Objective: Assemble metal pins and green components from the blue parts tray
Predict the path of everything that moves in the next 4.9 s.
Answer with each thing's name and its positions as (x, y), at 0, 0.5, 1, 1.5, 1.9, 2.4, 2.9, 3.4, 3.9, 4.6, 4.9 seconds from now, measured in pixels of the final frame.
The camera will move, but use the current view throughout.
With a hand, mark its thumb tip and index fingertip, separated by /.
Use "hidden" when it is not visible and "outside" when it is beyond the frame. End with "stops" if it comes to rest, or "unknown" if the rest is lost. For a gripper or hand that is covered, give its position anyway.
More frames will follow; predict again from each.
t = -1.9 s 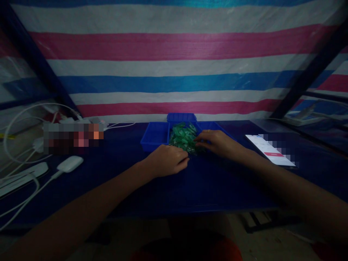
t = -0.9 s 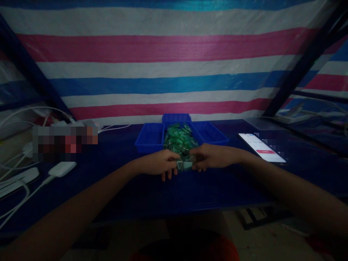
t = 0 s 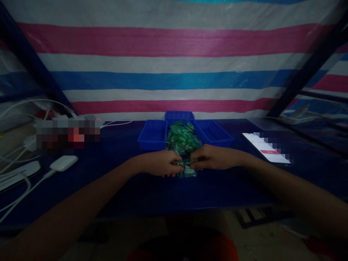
small clear bag of metal pins: (188, 169) (185, 166) (188, 166) (188, 169) (189, 171) (188, 174) (189, 170) (189, 166) (194, 155) (191, 164) (184, 149)
left hand: (184, 171)/(177, 175) (189, 171)/(187, 169) (189, 174)/(189, 169) (186, 174)/(186, 173) (186, 173)/(183, 173) (186, 176)/(180, 175) (183, 180)/(179, 179) (184, 177)/(179, 179) (180, 171)/(190, 153) (189, 171)/(187, 167) (183, 156)/(181, 152)
right hand: (193, 168)/(197, 172) (196, 168)/(191, 171) (198, 167)/(190, 164) (192, 167)/(198, 173) (196, 173)/(203, 179) (197, 174)/(201, 174) (201, 170)/(204, 169) (201, 168)/(200, 166) (201, 167)/(211, 167) (201, 173)/(207, 177) (195, 154)/(195, 154)

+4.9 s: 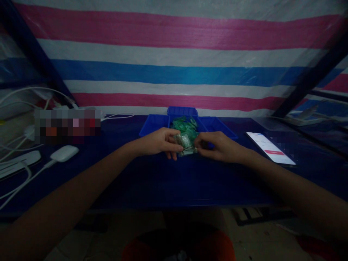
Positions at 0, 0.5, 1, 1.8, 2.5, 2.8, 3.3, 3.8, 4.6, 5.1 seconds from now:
small clear bag of metal pins: (186, 145) (189, 153) (190, 163) (193, 159) (191, 164) (190, 166) (189, 156) (190, 168) (194, 152) (188, 106)
left hand: (185, 152)/(183, 148) (184, 161)/(184, 159) (187, 167)/(183, 168) (196, 153)/(191, 162) (191, 165)/(184, 166) (190, 166)/(184, 166) (190, 146)/(186, 162) (185, 166)/(182, 165) (187, 160)/(178, 164) (187, 169)/(182, 170)
right hand: (198, 150)/(198, 150) (195, 163)/(190, 154) (196, 171)/(200, 174) (193, 166)/(190, 168) (196, 167)/(199, 170) (195, 165)/(197, 165) (199, 159)/(199, 158) (203, 175)/(194, 164) (201, 150)/(197, 153) (194, 113)/(190, 103)

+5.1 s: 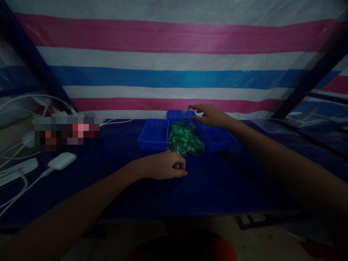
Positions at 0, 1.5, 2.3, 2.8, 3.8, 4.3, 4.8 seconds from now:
small clear bag of metal pins: hidden (189, 168) (189, 169) (187, 171) (188, 172) (189, 169) (190, 160)
left hand: (188, 176)/(183, 177) (183, 168)/(178, 164) (183, 172)/(180, 168) (190, 185)/(183, 172) (190, 183)/(182, 174) (189, 182)/(183, 171) (186, 163)/(185, 161)
right hand: (194, 118)/(190, 107) (197, 167)/(189, 159) (197, 170)/(191, 167) (194, 181)/(196, 173) (195, 183)/(195, 175) (198, 176)/(198, 173) (196, 164)/(192, 163)

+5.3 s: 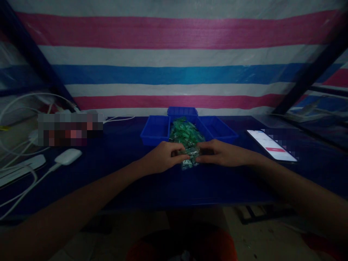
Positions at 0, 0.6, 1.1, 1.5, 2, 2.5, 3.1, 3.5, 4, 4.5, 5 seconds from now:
small clear bag of metal pins: (190, 158) (192, 148) (189, 153) (189, 152) (191, 148) (190, 153) (187, 156) (192, 157) (191, 147) (188, 147) (192, 149)
left hand: (189, 158)/(182, 161) (181, 136)/(181, 159) (187, 151)/(182, 156) (187, 152)/(183, 155) (184, 139)/(182, 157) (187, 154)/(183, 153) (189, 156)/(184, 157) (190, 157)/(194, 155) (188, 152)/(186, 147) (190, 155)/(187, 155) (191, 155)/(192, 155)
right hand: (197, 161)/(199, 160) (199, 152)/(202, 149) (199, 163)/(195, 156) (195, 155)/(194, 153) (199, 151)/(194, 148) (195, 151)/(199, 146) (193, 156)/(200, 153) (193, 161)/(195, 162) (195, 151)/(193, 151) (196, 150)/(199, 151) (195, 158)/(192, 156)

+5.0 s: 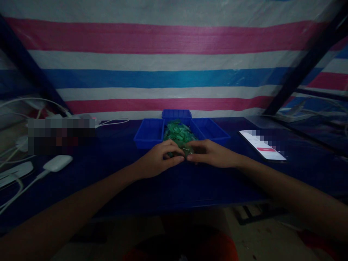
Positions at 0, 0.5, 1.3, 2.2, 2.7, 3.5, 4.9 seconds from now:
small clear bag of metal pins: (185, 152) (184, 148) (183, 146) (181, 148) (187, 154) (191, 131) hidden
left hand: (183, 158)/(185, 157) (180, 153)/(176, 157) (177, 146)/(176, 140) (179, 152)/(176, 146) (182, 158)/(188, 151) (178, 153)/(178, 149) (179, 179)/(170, 183)
right hand: (187, 160)/(185, 158) (189, 150)/(184, 149) (196, 148)/(190, 148) (190, 154)/(189, 154) (186, 165)/(185, 158) (194, 134)/(194, 132) (182, 129)/(182, 130)

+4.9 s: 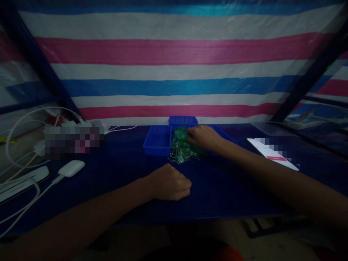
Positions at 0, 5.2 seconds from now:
clear bag of green components: (183, 136) (188, 156)
right hand: (190, 137)/(190, 137) (199, 156)/(194, 157)

